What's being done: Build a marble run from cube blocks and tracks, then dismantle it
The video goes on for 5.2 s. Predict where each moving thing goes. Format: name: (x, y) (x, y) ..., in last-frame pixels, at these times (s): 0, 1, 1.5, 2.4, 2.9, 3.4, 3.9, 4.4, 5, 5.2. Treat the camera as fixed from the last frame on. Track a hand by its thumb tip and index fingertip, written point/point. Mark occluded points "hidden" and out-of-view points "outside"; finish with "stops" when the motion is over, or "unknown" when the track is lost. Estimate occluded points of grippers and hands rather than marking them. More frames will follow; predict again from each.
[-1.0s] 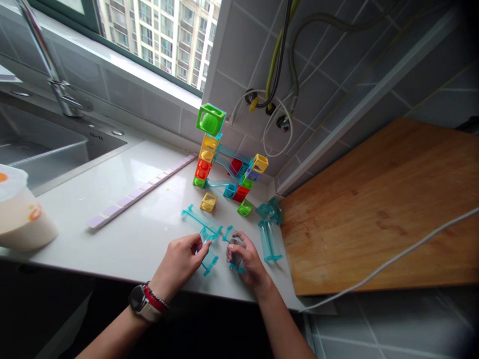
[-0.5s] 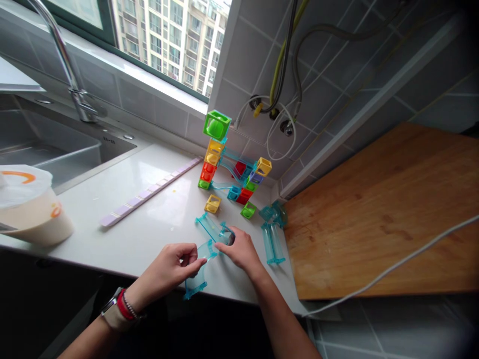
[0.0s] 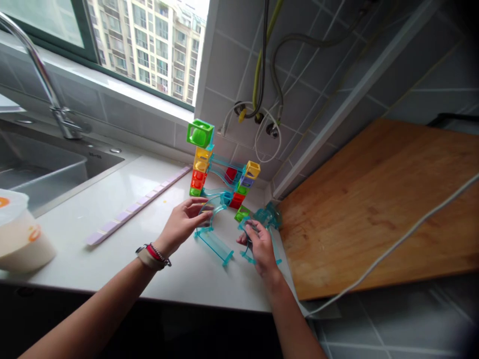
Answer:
curved teal track piece: (212, 207) (224, 204) (237, 213) (234, 210) stops
curved teal track piece: (247, 242) (241, 211) (245, 213) (238, 213) stops
left hand: (215, 213)/(210, 203) (223, 198)/(226, 195) (240, 216)/(240, 204) (236, 212)/(234, 198) (235, 217)/(236, 198) (234, 217)/(236, 197) (233, 218)/(236, 198) (232, 218)/(235, 198) (231, 221)/(230, 189) (232, 222)/(232, 194)
right hand: (247, 224)/(245, 223) (239, 215)/(240, 206) (242, 212)/(244, 209) (234, 215)/(233, 203) (233, 220)/(233, 206) (232, 221)/(231, 208) (232, 221)/(230, 209) (231, 221)/(231, 210) (240, 219)/(246, 204) (243, 217)/(247, 208)

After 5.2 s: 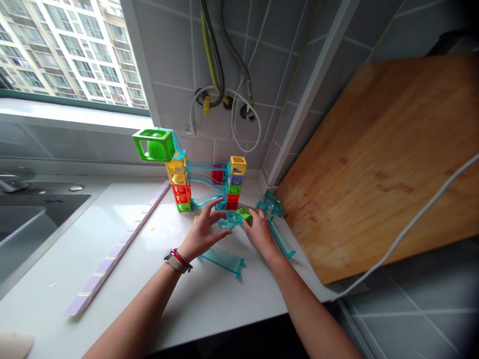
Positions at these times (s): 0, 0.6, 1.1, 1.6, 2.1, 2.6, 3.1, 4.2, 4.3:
curved teal track piece: (228, 220) (229, 227) (232, 229) (231, 225) (228, 229) (228, 233) (220, 228) (239, 220) (240, 220)
curved teal track piece: (232, 222) (232, 229) (235, 231) (234, 228) (230, 232) (230, 235) (223, 232) (242, 223) (242, 224)
green cube block: (245, 213) (246, 213) (247, 215) (251, 211) (249, 219) (249, 225) (223, 199) (227, 221) (228, 220)
left hand: (232, 233)/(223, 200) (233, 237)/(232, 220) (236, 236)/(234, 222) (239, 235)/(237, 218) (239, 228)/(234, 220) (241, 230)/(234, 230) (216, 206)/(226, 215) (242, 236)/(238, 216) (240, 234)/(236, 218)
right hand: (243, 219)/(245, 207) (253, 216)/(248, 206) (253, 214)/(247, 207) (256, 212)/(253, 202) (262, 208)/(247, 202) (260, 211)/(245, 222) (239, 220)/(240, 213) (245, 209)/(238, 213) (244, 212)/(240, 212)

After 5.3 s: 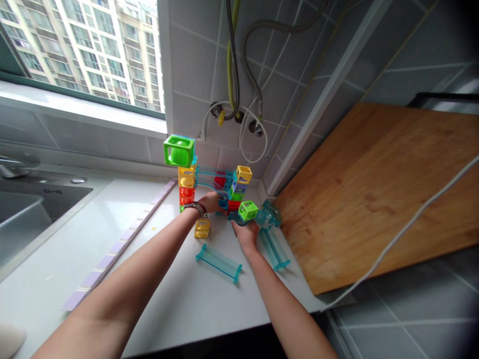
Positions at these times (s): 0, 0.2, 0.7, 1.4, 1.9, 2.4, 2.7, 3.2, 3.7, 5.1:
left hand: (226, 213)/(228, 200) (228, 211)/(230, 200) (229, 210)/(231, 200) (234, 206)/(233, 200) stops
right hand: (232, 220)/(236, 226) (231, 217)/(234, 222) (231, 215)/(237, 216) (233, 215)/(235, 218) (232, 214)/(234, 220) (234, 216)/(236, 222) (233, 217)/(236, 222) (233, 215)/(235, 221) (232, 215)/(235, 221) (235, 215)/(239, 224)

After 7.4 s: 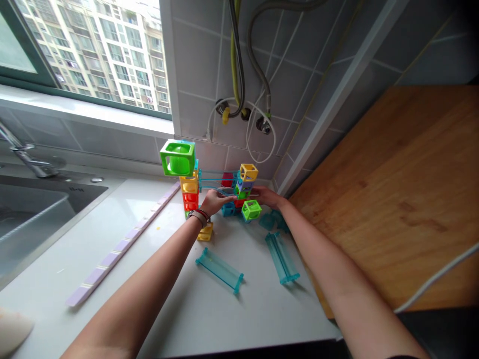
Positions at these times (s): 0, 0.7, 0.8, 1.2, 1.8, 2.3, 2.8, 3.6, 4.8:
left hand: (238, 199)/(234, 192) (239, 199)/(235, 192) (239, 200)/(235, 191) (240, 201)/(235, 194) (177, 190)/(172, 182) (191, 184)/(194, 179) (199, 187)/(195, 180) (203, 193)/(196, 179) (170, 185)/(163, 171)
right hand: (248, 202)/(243, 192) (247, 200)/(242, 192) (247, 200)/(242, 192) (246, 201)/(242, 192) (260, 185)/(259, 191) (209, 186)/(210, 191) (207, 186)/(207, 185) (204, 187)/(207, 188) (217, 216)/(215, 218)

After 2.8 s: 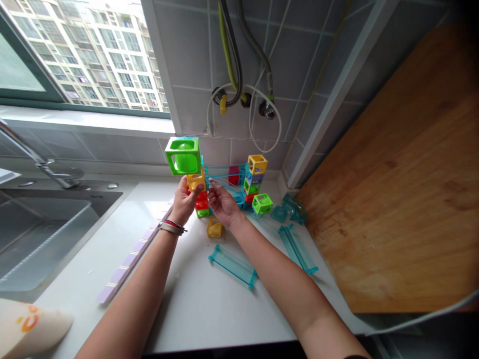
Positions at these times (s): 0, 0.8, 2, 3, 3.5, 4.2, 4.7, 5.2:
straight teal track piece: (296, 250) (296, 250) (296, 250) (296, 250) (296, 252) (308, 260) (246, 275) (199, 269)
straight teal track piece: (301, 249) (301, 249) (301, 249) (301, 249) (301, 250) (313, 259) (253, 272) (241, 257)
straight teal track piece: (233, 266) (233, 266) (233, 266) (233, 266) (232, 274) (227, 279) stops
left hand: (203, 185)/(199, 178) (208, 190)/(200, 177) (172, 186)/(166, 172) (214, 272)/(230, 260) (222, 288)/(222, 285) (228, 302)/(227, 279) (252, 300)/(248, 268) (207, 280)/(203, 250)
right hand: (211, 182)/(212, 182) (208, 184)/(212, 185) (222, 214)/(221, 216) (309, 282)/(303, 270) (304, 274)/(307, 257) (319, 283)/(316, 273) (287, 326)/(278, 290) (250, 290)/(248, 266)

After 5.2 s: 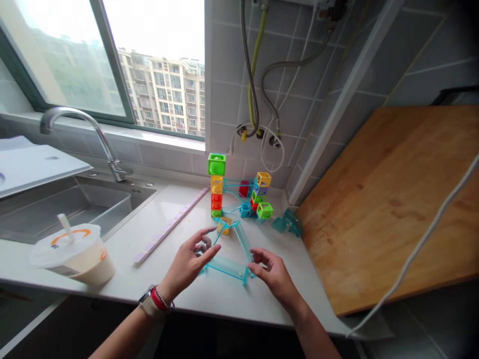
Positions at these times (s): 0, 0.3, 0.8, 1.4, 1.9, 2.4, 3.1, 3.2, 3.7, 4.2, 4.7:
straight teal track piece: (212, 244) (193, 239) (224, 229) (238, 223) (238, 227) (237, 227) (217, 224) (218, 228) (235, 236) (240, 242) (241, 248)
straight teal track piece: (243, 245) (248, 238) (243, 226) (246, 222) (241, 225) (240, 225) (221, 224) (222, 229) (239, 235) (244, 242) (244, 248)
left hand: (219, 246)/(218, 230) (206, 236)/(198, 232) (226, 213)/(231, 212) (242, 215)/(245, 209) (242, 220)/(244, 212) (244, 222)/(245, 217) (208, 214)/(219, 210) (209, 219)/(219, 214) (224, 239)/(223, 218) (223, 250)/(227, 227) (231, 256)/(235, 230)
right hand: (248, 265)/(248, 252) (249, 255)/(256, 245) (238, 235)/(244, 220) (244, 232)/(243, 219) (241, 237)/(239, 223) (240, 240)/(240, 225) (224, 238)/(232, 224) (230, 234)/(234, 228) (249, 231)/(253, 234) (253, 237)/(254, 239) (240, 265)/(239, 240)

